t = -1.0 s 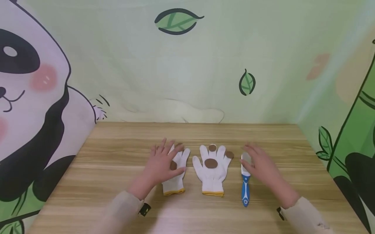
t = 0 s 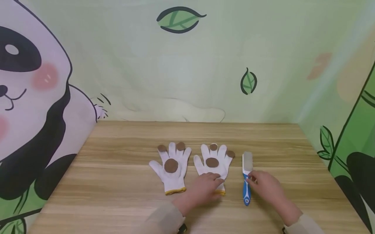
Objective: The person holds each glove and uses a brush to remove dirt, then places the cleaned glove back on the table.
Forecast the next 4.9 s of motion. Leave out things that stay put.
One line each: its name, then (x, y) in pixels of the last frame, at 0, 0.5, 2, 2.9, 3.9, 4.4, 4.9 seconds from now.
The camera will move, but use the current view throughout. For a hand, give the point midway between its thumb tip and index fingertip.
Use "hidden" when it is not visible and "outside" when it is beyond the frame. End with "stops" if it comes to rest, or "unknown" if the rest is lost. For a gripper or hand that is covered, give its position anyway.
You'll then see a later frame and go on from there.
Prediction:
white knit glove with yellow cuff: (213, 170) (213, 170) (208, 198) (208, 200) (205, 199) stops
white brush with blue handle: (247, 177) (247, 177) (247, 177) (250, 176) (255, 174) (256, 188) (250, 200)
small brown dirt patch: (231, 154) (231, 154) (231, 181) (230, 181) (231, 190) stops
small brown dirt patch: (214, 147) (214, 147) (212, 170) (212, 170) (213, 174) stops
left hand: (217, 183) (215, 186) (210, 223) (197, 215) (205, 210) (213, 205) (214, 205)
right hand: (240, 175) (241, 179) (243, 181) (243, 179) (250, 177) (255, 192) (249, 201)

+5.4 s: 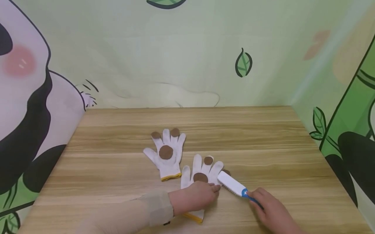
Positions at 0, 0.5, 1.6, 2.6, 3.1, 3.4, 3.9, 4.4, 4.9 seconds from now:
white brush with blue handle: (241, 191) (241, 191) (241, 189) (242, 188) (244, 185) (253, 179) (252, 181) stops
right hand: (242, 192) (242, 191) (243, 189) (245, 189) (245, 188) (250, 184) stops

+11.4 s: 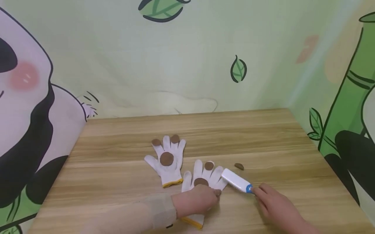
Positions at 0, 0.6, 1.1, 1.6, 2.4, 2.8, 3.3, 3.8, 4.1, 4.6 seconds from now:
white knit glove with yellow cuff: (201, 189) (201, 189) (202, 189) (209, 189) stops
white brush with blue handle: (247, 187) (249, 187) (247, 177) (244, 176) (239, 176) (236, 176) (242, 166) (241, 164) (236, 173) (233, 175)
left hand: (206, 198) (206, 197) (207, 199) (215, 196) (192, 182) (196, 180) (196, 181) (196, 181) (201, 180) (201, 182)
right hand: (248, 188) (249, 188) (247, 181) (244, 179) (239, 177) (236, 177) (238, 172) (239, 167) (236, 174) (234, 175)

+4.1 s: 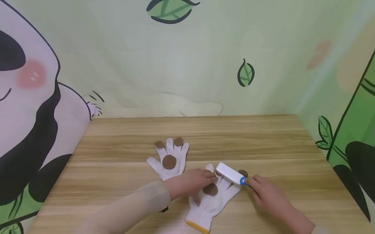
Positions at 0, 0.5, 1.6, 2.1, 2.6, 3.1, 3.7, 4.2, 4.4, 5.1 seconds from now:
white brush with blue handle: (240, 179) (237, 182) (239, 174) (236, 182) (238, 177) (242, 171) (240, 173) (240, 176) (239, 178) (242, 172)

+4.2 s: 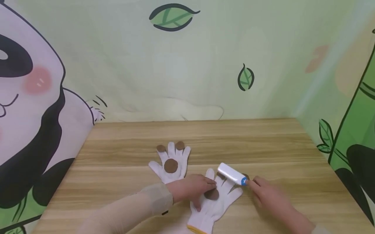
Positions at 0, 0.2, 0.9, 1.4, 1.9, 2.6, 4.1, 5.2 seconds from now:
white knit glove with yellow cuff: (212, 201) (212, 202) (212, 202) (212, 201) (212, 201) (212, 201) (212, 193) (211, 195)
white brush with blue handle: (241, 179) (240, 181) (243, 175) (246, 173) (238, 183) (238, 180) (248, 187) (228, 195)
small brown dirt patch: (222, 174) (222, 173) (224, 171) (226, 169) (226, 168) (234, 161) stops
left hand: (204, 191) (204, 191) (204, 191) (204, 192) (204, 192) (204, 192) (202, 200) (200, 203)
right hand: (241, 183) (240, 184) (242, 179) (244, 177) (237, 184) (238, 180) (247, 188) (232, 194)

